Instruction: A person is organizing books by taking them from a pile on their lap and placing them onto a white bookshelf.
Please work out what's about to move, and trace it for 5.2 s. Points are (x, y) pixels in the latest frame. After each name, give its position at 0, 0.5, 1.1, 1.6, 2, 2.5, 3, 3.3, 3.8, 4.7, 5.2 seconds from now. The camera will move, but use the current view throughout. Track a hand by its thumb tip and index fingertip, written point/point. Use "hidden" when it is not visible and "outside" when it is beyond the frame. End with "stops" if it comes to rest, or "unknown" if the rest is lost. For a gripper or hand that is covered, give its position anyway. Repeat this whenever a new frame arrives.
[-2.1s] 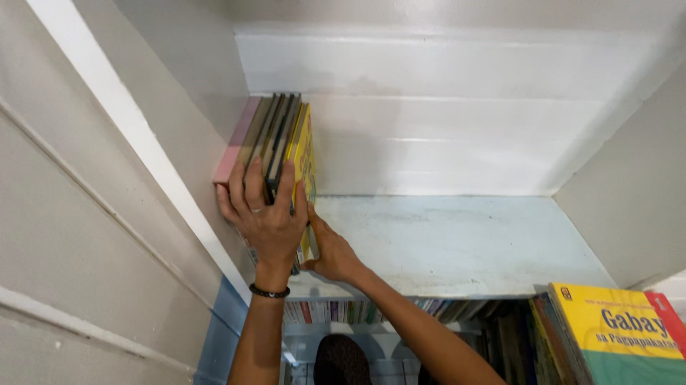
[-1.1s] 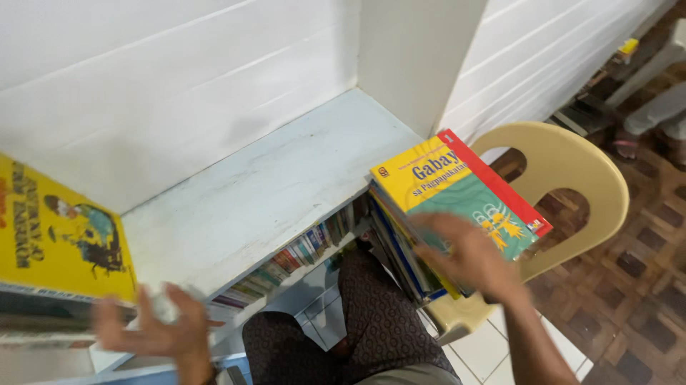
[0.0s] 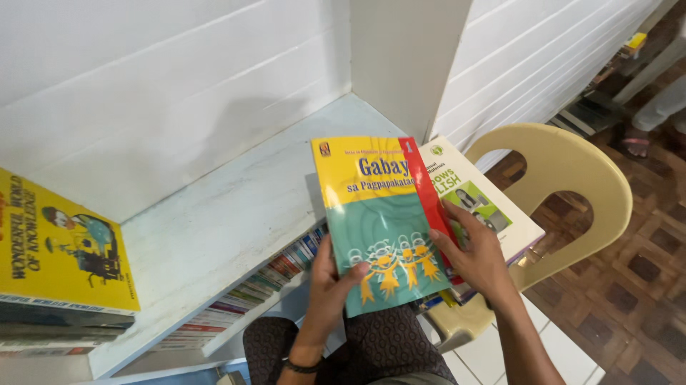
yellow and teal Gabay sa Pagpapakatao book: (381, 222) (276, 261) (226, 280) (74, 246) (23, 257) (13, 233) (43, 248) stops
cream and green Rainbows in English book: (477, 209) (477, 209) (477, 209) (477, 209) (477, 209) (477, 209) (477, 209) (477, 209) (459, 225) (383, 244) (299, 276)
left hand: (364, 263)/(352, 227) (243, 332)/(229, 283) (168, 329)/(172, 326) (43, 330)/(32, 328) (53, 322)/(36, 326) outside outside outside (240, 262)/(211, 254) (372, 264)/(362, 238) (277, 309)/(268, 277)
right hand: (433, 233)/(442, 203) (327, 257)/(308, 243) (276, 259)/(269, 243) (139, 309)/(116, 229) (127, 355)/(79, 280) (106, 337)/(66, 252) (184, 374)/(143, 328) (287, 371)/(257, 325) (454, 220)/(472, 183) (403, 246)/(423, 209) (348, 256)/(338, 237)

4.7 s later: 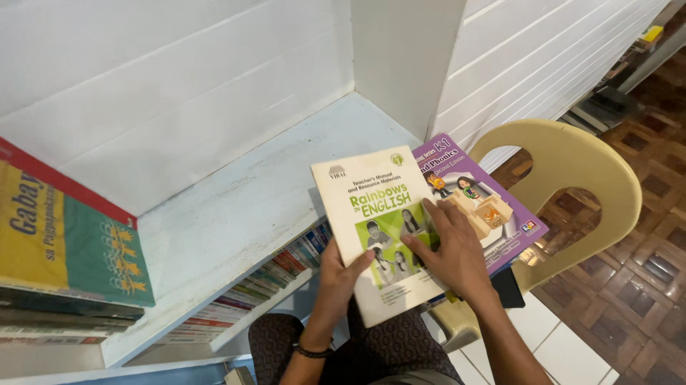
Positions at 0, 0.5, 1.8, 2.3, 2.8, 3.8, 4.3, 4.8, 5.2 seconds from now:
cream and green Rainbows in English book: (384, 233) (304, 263) (64, 256) (56, 223) (70, 236) stops
purple Reading and Phonics book: (477, 198) (477, 198) (477, 198) (477, 198) (477, 198) (453, 223) (412, 242) (339, 248) (302, 280)
left hand: (374, 254)/(364, 229) (282, 297)/(273, 266) (74, 316)/(43, 311) (28, 252)/outside (16, 262)/outside (315, 325)/(303, 308) (395, 275)/(384, 246) (310, 308)/(299, 260) (277, 331)/(268, 305)
right hand: (405, 237)/(426, 200) (351, 246)/(342, 228) (160, 334)/(111, 279) (135, 318)/(99, 244) (208, 325)/(189, 295) (470, 214)/(486, 189) (447, 242)/(459, 219) (391, 245)/(385, 212) (336, 265)/(331, 249)

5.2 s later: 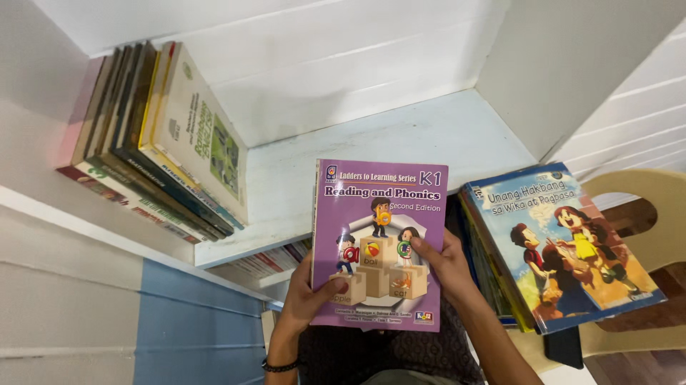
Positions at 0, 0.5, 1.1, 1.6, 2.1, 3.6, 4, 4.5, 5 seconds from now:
purple Reading and Phonics book: (378, 244) (349, 248) (224, 153) (190, 138) (195, 130) (210, 146) stops
blue Unang Hakbang sa Wika at Pagbasa book: (560, 246) (560, 246) (560, 246) (560, 246) (560, 246) (523, 256) (514, 242) (415, 253) (329, 257)
left hand: (344, 280)/(338, 255) (310, 265)/(313, 254) (218, 191)/(217, 203) (192, 169)/(155, 170) (178, 141)/(162, 125) (477, 292)/(472, 264) (478, 276)/(470, 230) (376, 297)/(367, 259) (284, 277)/(289, 280)
right hand: (414, 241)/(410, 226) (383, 234)/(378, 222) (257, 229)/(258, 155) (231, 245)/(215, 167) (224, 229)/(211, 154) (562, 249)/(587, 249) (554, 256)/(581, 239) (471, 239)/(457, 237) (380, 227)/(376, 238)

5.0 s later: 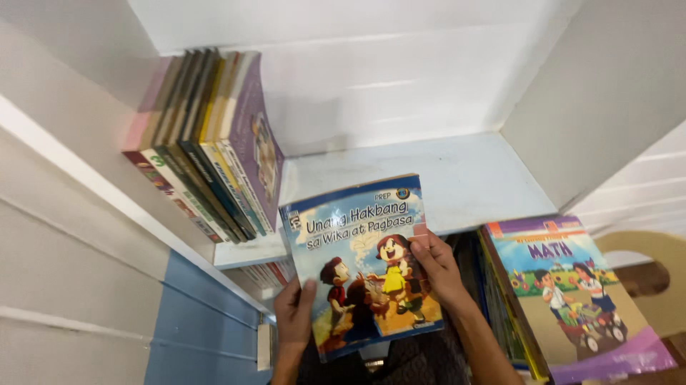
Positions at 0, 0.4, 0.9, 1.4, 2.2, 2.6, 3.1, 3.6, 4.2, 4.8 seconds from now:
blue Unang Hakbang sa Wika at Pagbasa book: (362, 265) (286, 166) (252, 149) (255, 128) (278, 152) stops
colorful purple-edged Math book: (573, 297) (573, 297) (573, 297) (573, 297) (573, 297) (567, 292) (540, 296) (516, 284) (402, 275) (332, 232)
left hand: (311, 280)/(314, 284) (266, 222)/(261, 203) (257, 198)/(239, 191) (251, 145)/(235, 129) (290, 188)/(264, 178) (419, 298)/(418, 284) (469, 328)/(465, 302) (473, 311)/(464, 277) (366, 319)/(351, 283) (285, 265)/(297, 246)
right hand: (414, 243)/(408, 253) (318, 204)/(332, 159) (265, 261)/(264, 184) (271, 235)/(267, 169) (404, 279)/(416, 226) (574, 292)/(595, 272) (573, 288)/(596, 282) (550, 285)/(561, 271) (448, 264)/(436, 257) (382, 207)/(371, 197)

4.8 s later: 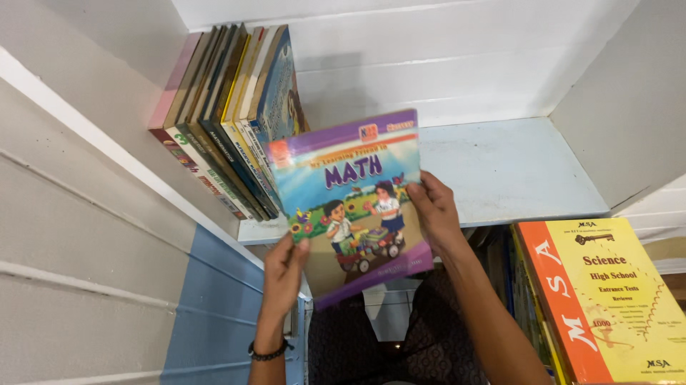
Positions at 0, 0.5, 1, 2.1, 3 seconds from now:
colorful purple-edged Math book: (352, 209) (278, 135) (282, 112) (330, 132) (330, 132)
yellow and orange MSA Science book: (606, 299) (606, 299) (606, 299) (606, 299) (582, 306)
left hand: (304, 239)/(318, 222) (282, 194)/(271, 179) (284, 150)/(263, 134) (326, 161)/(290, 142) (552, 318)/(550, 288)
right hand: (407, 187)/(396, 177) (304, 235)/(305, 170) (292, 227)/(297, 158) (500, 290)/(533, 252) (619, 319)/(653, 320)

